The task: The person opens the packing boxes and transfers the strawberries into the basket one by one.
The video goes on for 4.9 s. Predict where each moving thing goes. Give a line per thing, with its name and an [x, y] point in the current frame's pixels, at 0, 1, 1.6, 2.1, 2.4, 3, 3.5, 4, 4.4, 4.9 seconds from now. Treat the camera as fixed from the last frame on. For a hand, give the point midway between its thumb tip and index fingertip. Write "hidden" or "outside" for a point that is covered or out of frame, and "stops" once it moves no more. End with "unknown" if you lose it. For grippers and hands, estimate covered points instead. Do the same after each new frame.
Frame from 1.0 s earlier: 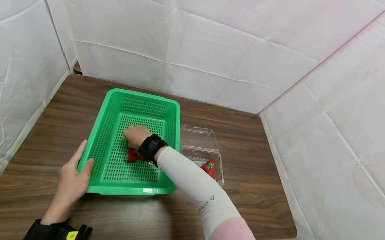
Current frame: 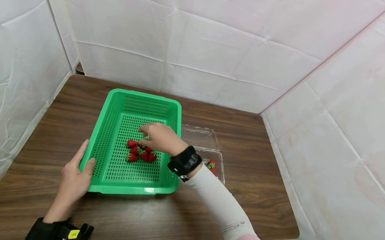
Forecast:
red strawberry: hidden hidden [204, 169] [204, 169] [204, 169] [202, 168] [202, 167] [198, 161] [197, 156] [195, 153]
right hand: [142, 137] [175, 140] [195, 146] [206, 156] [205, 161] [205, 167] [204, 166] [199, 162] [196, 157] [195, 154]

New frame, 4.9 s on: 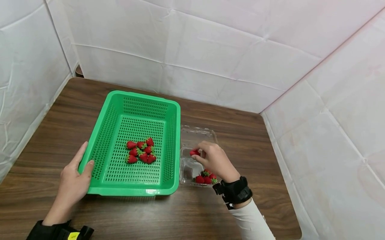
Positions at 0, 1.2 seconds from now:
red strawberry: [194, 153] [138, 132]
right hand: [194, 154] [143, 135]

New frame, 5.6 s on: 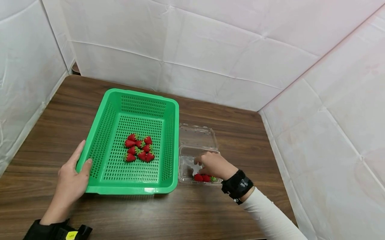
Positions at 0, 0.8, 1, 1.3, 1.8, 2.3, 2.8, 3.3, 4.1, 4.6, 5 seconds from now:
red strawberry: [198, 177] [197, 177] [197, 176] [195, 172] [194, 158] [189, 154] [173, 146] [154, 137] [141, 136] stops
right hand: [198, 167] [198, 177] [198, 177] [195, 172] [195, 158] [190, 154] [175, 146] [157, 138] [147, 135] [143, 137] [145, 134]

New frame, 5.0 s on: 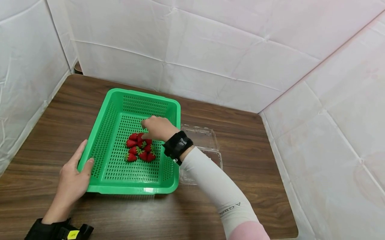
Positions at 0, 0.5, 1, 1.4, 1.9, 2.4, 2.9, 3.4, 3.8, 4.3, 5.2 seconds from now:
red strawberry: [206, 171] [206, 171] [206, 171] [206, 171] [206, 171] [206, 171] [206, 171] [205, 170] [205, 169] [202, 165] [194, 162]
right hand: [146, 134] [159, 134] [176, 141] [183, 145] [195, 151] [206, 162] [206, 169] [205, 170] [206, 170] [201, 166] [194, 161]

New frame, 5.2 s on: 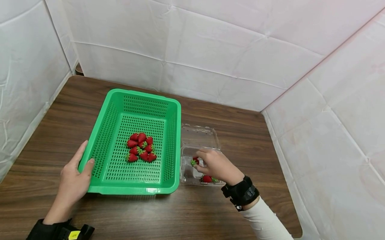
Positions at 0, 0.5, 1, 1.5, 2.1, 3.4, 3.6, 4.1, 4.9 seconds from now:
red strawberry: [195, 161] [189, 157] [181, 154] [172, 152] [163, 148] [139, 150] stops
right hand: [195, 161] [189, 158] [181, 155] [173, 152] [165, 150] [146, 151] stops

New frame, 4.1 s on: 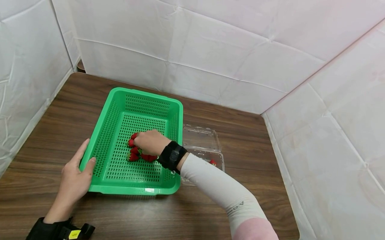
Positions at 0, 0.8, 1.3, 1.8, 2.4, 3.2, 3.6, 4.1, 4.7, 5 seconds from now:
right hand: [146, 149] [147, 148] [148, 145] [154, 144] [165, 147] [188, 152] [199, 156] [208, 161] [213, 161] [214, 161]

